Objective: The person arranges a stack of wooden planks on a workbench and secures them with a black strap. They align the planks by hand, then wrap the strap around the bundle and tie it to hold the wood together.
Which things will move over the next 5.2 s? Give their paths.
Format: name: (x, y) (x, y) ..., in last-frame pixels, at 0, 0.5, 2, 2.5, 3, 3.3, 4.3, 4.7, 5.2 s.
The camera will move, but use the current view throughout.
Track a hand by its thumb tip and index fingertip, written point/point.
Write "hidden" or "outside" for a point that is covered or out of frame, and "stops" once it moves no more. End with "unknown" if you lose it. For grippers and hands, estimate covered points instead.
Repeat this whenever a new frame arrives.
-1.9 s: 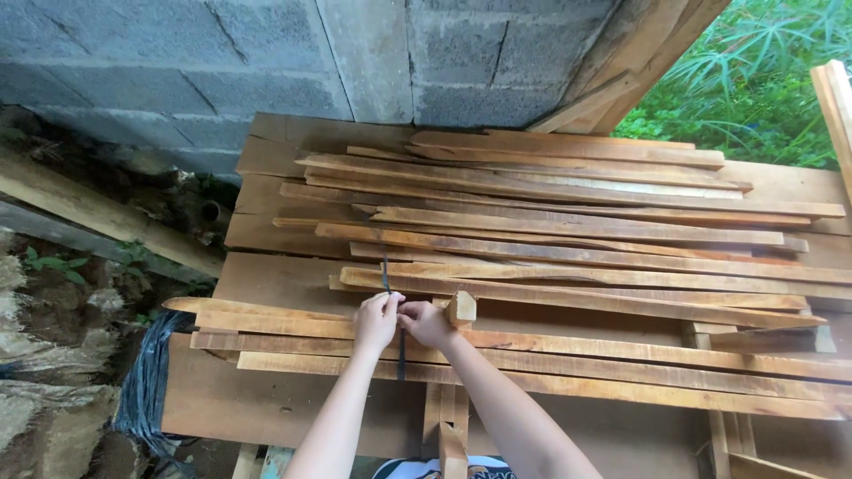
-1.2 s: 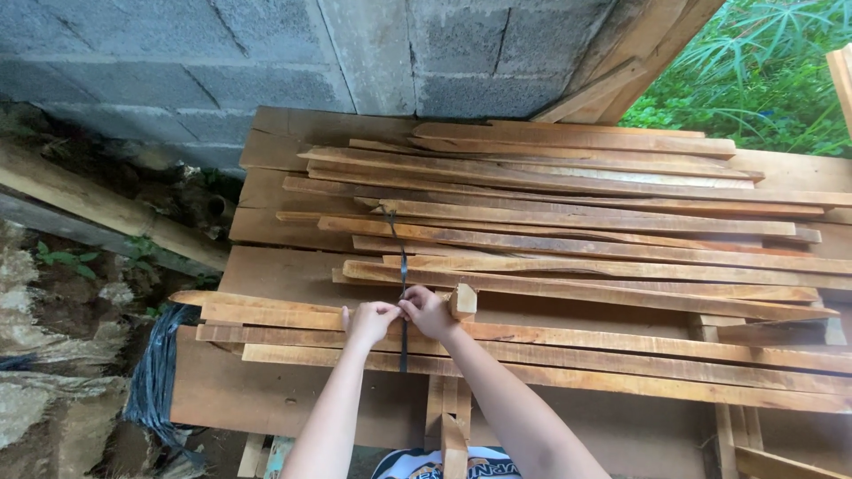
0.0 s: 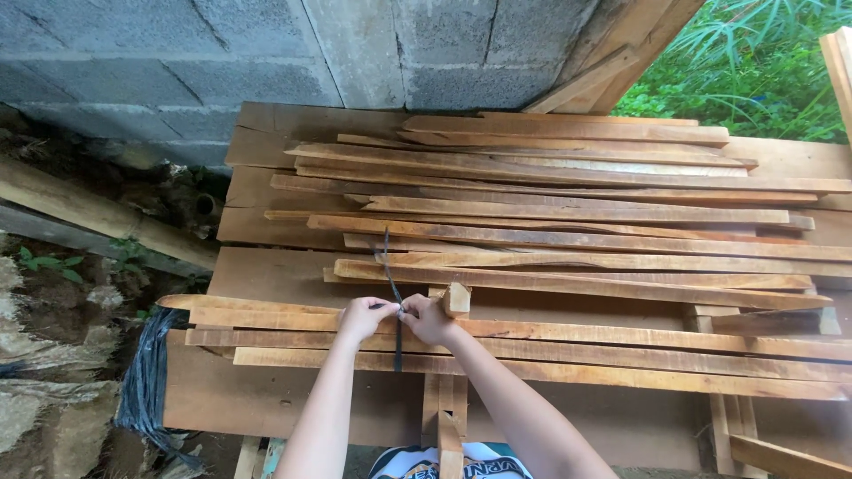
left hand: (395, 308)/(391, 308) (393, 295)/(390, 305) (406, 293)/(405, 299) (401, 292)/(400, 295) (401, 313)/(398, 320) (397, 313)/(395, 320) (393, 311)/(397, 318) (407, 325)/(405, 333) (404, 326)/(403, 338)
right hand: (403, 317)/(403, 315) (396, 309)/(396, 302) (400, 324)/(407, 326) (411, 305)/(407, 303) (400, 267)/(400, 275) (400, 275)/(395, 286) (403, 301)/(400, 305) (407, 301)/(402, 302) (409, 302)/(403, 306)

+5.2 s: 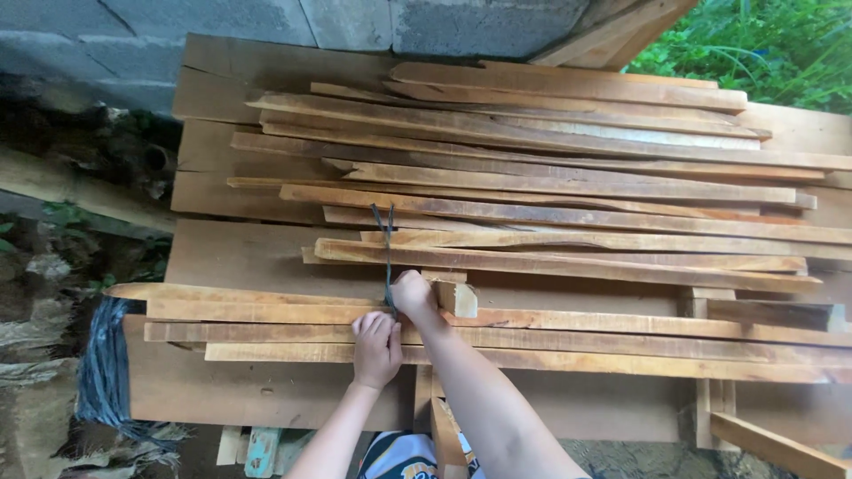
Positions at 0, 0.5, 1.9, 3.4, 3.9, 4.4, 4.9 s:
left hand: (400, 323)/(398, 335) (393, 312)/(395, 321) (380, 318)/(389, 325) (387, 294)/(388, 292) stops
right hand: (401, 287)/(394, 291) (395, 287)/(392, 286) (388, 269)/(386, 276) (396, 296)/(394, 290) (405, 303)/(401, 298) stops

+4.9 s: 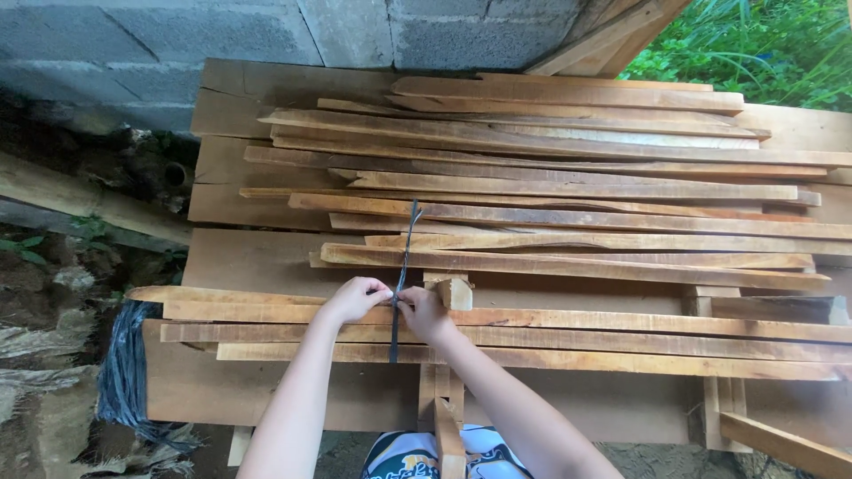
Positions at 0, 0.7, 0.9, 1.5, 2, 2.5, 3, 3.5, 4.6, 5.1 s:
left hand: (389, 297)/(389, 298) (376, 291)/(376, 291) (373, 290)/(374, 290) (385, 268)/(383, 270) (392, 284)/(397, 293) (394, 274)/(398, 286) (395, 272)/(407, 286) (389, 273)/(397, 283) (393, 298)/(392, 297) (396, 300)/(394, 304)
right hand: (397, 304)/(395, 299) (413, 316)/(405, 318) (414, 317)/(407, 318) (412, 321)/(411, 317) (411, 324)/(413, 319) (410, 317)/(412, 320) (411, 328)/(417, 329) (405, 326)/(415, 329) (391, 278)/(389, 281) (392, 268)/(387, 273)

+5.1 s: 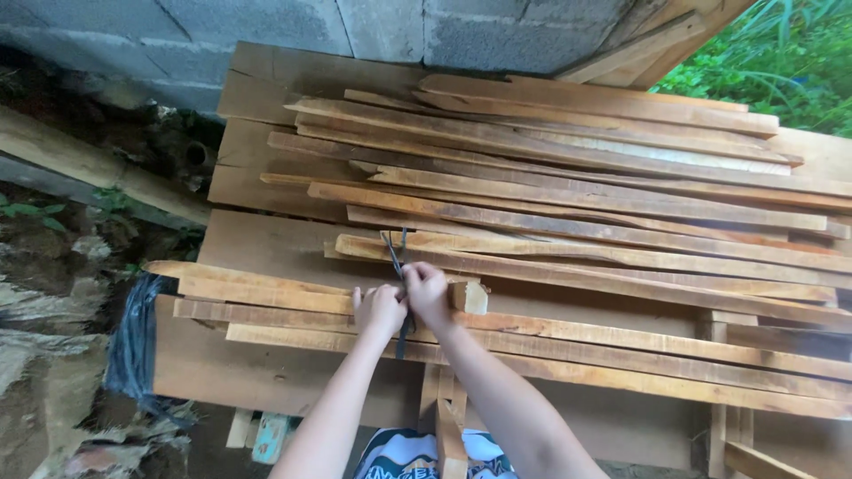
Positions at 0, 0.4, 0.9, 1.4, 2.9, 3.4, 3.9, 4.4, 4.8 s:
bundle of long wooden planks: (515, 346) (515, 346) (515, 346) (516, 342) (528, 349) (525, 341) (520, 339) (517, 314) (517, 314)
left hand: (407, 300)/(404, 304) (413, 296)/(404, 297) (390, 333)/(385, 333) (407, 336)/(417, 333) (429, 363)/(419, 334) (435, 375)/(416, 335) (434, 375)/(412, 333) (409, 387)/(402, 345) (181, 351)/(187, 347)
right hand: (406, 267)/(400, 272) (405, 262)/(402, 266) (395, 283)/(414, 291) (377, 300)/(412, 303) (435, 372)/(436, 332) (448, 375)/(437, 333) (438, 381)/(433, 332) (426, 366)/(430, 326) (379, 328)/(388, 317)

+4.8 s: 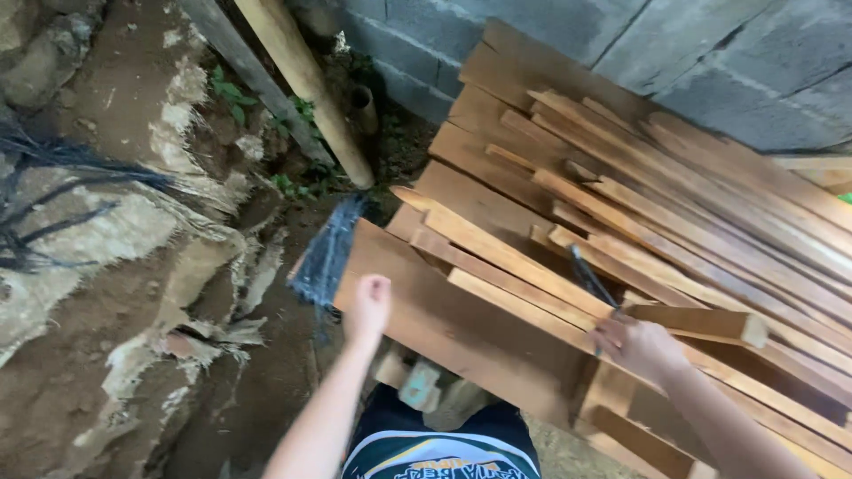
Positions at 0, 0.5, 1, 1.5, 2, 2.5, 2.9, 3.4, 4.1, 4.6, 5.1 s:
black plastic strap: hidden hidden hidden hidden hidden (353, 268) (357, 251) (393, 255) (531, 284) (656, 381) (740, 444)
left hand: (389, 286)/(390, 284) (340, 269)/(333, 266) (343, 282)/(339, 281) (341, 279)/(341, 279) (339, 275)/(341, 275) (337, 271)/(346, 268) (341, 274)/(347, 279) (348, 270)/(346, 267) (477, 290)/(477, 286) (613, 366)/(609, 360) (708, 421)/(700, 409)
right hand: (589, 338)/(594, 331) (364, 281)/(369, 279) (352, 254)/(359, 255) (345, 264)/(355, 261) (365, 265)/(363, 263) (363, 257)/(357, 255) (352, 241)/(353, 244) (389, 240)/(385, 235) (525, 282)/(514, 279) (647, 380)/(639, 375) (732, 448)/(725, 441)

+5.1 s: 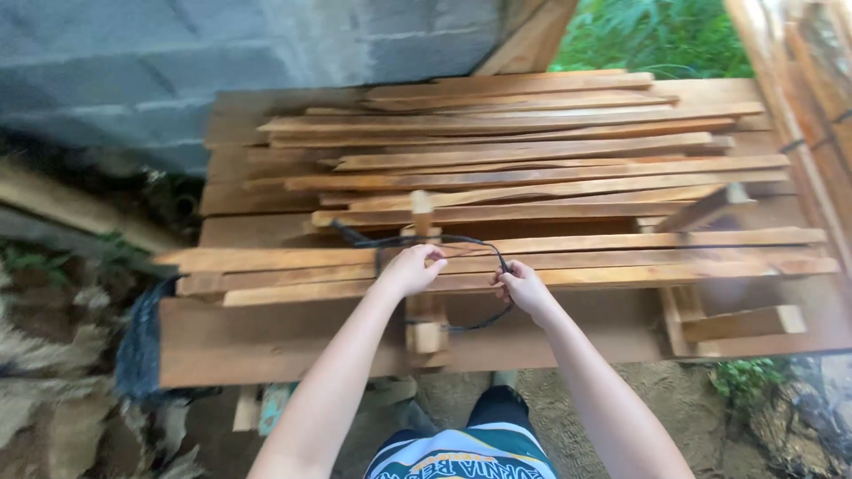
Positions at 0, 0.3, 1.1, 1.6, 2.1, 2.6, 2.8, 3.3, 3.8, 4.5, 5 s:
black plastic strap: (505, 269) (587, 259) (630, 247) (632, 247) (630, 248) (629, 245) (628, 243) (584, 321) (625, 302) (664, 274) (654, 280)
bundle of long wooden planks: (490, 263) (500, 268) (526, 275) (530, 273) (530, 272) (534, 268) (533, 269) (532, 269) (570, 257) stops
left hand: (441, 264)/(442, 260) (532, 267)/(516, 254) (591, 290)/(577, 236) (594, 288)/(581, 236) (577, 298)/(574, 239) (573, 295)/(577, 237) (570, 296)/(577, 239) (570, 293)/(576, 235) (607, 243)/(604, 220) (596, 265)/(599, 276) (595, 328)/(587, 345)
right hand: (500, 276)/(496, 274) (584, 266)/(578, 263) (627, 249)/(629, 232) (628, 247)/(632, 233) (626, 250)/(631, 234) (625, 248)/(631, 233) (622, 241)/(623, 232) (617, 342)/(615, 351) (626, 314)/(621, 320) (691, 267)/(680, 276) (683, 267)/(662, 270)

